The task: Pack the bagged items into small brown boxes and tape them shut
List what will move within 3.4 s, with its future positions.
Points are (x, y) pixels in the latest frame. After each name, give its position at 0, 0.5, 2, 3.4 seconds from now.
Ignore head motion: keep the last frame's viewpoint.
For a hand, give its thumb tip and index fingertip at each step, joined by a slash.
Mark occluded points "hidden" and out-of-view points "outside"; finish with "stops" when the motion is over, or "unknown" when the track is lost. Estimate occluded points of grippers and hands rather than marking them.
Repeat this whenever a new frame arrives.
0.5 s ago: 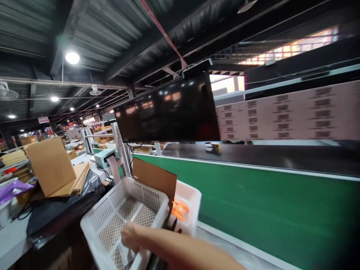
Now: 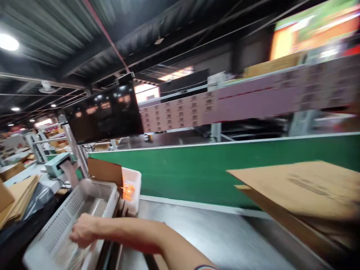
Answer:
white shipping label: hidden outside outside (168, 267)

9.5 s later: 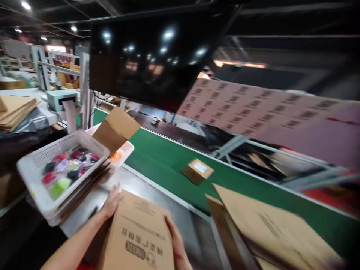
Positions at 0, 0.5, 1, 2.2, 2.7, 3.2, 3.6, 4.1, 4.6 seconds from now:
orange tape dispenser: hidden outside outside (148, 266) (143, 261) (138, 265) (138, 256) (137, 256) outside
brown printed cardboard box: (139, 236) (142, 242) (132, 254) (125, 245) (126, 246) (126, 246) (126, 246) (125, 248) outside
left hand: (123, 194)/(125, 192) (133, 200)/(139, 193) (112, 228)/(122, 221) (138, 236)/(137, 247) (111, 205)/(107, 214) (110, 206)/(107, 214) (113, 208)/(109, 217) (115, 219)/(114, 223) (130, 216)/(123, 231)
right hand: (165, 214)/(151, 213) (184, 246)/(172, 225) outside outside/(146, 253) outside/(139, 251) outside/(136, 253) outside/(137, 249) (139, 268)/(136, 250) outside

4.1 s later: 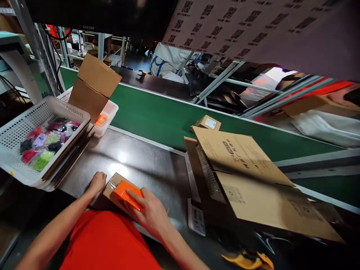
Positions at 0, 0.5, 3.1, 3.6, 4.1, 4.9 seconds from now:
orange tape dispenser: (128, 195) (181, 233) hidden hidden hidden (174, 196)
brown printed cardboard box: (119, 192) (131, 201) (114, 178) stops
large bunch of colorful bagged items: (48, 141) (48, 141) (41, 143) (43, 145) (28, 138) (102, 142)
left hand: (108, 175)/(109, 177) (120, 169)/(116, 181) (43, 162)/(44, 137) (51, 152)/(47, 133) (39, 138)/(37, 114) (103, 169)/(99, 139)
right hand: (129, 203)/(127, 192) (184, 248)/(169, 226) (65, 140)/(68, 132) (37, 135)/(47, 132) (33, 128)/(31, 116) (102, 166)/(105, 125)

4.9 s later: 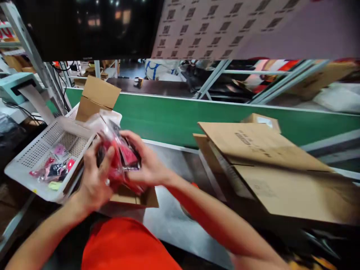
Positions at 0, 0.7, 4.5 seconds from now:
large bunch of colorful bagged items: (117, 154) (132, 191) (130, 190)
small bunch of colorful bagged items: (55, 168) (55, 168) (61, 162)
left hand: (119, 179)/(113, 152) (128, 204)/(126, 207) (54, 166)/(56, 161)
right hand: (119, 176)/(116, 138) (146, 195)/(140, 190) (57, 166)/(60, 161)

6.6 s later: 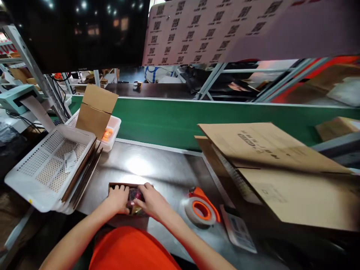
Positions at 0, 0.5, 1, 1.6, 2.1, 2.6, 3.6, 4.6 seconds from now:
left hand: (127, 212)/(128, 188) (126, 202)/(127, 201) (122, 202)/(125, 201) (126, 205)/(133, 205) (134, 216)/(135, 216) (115, 207)/(112, 195) (132, 208)/(133, 198) (130, 204)/(129, 206)
right hand: (137, 198)/(137, 191) (133, 204)/(132, 196) (138, 204)/(134, 200) (147, 208)/(142, 210) (145, 201)/(146, 204) (141, 202)/(138, 202) (147, 215)/(146, 210) (141, 199)/(139, 200)

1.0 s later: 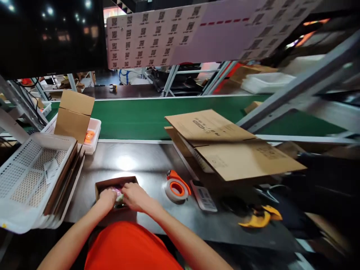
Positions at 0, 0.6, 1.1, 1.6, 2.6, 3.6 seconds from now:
left hand: (111, 201)/(114, 199) (114, 202)/(121, 200) (123, 211)/(124, 211) (104, 206)/(100, 197) (120, 203)/(120, 194) (118, 200)/(118, 203)
right hand: (125, 198)/(121, 195) (133, 200)/(129, 203) (131, 193)/(132, 196) (127, 195)/(126, 196) (134, 206)/(133, 202) (128, 194)/(127, 195)

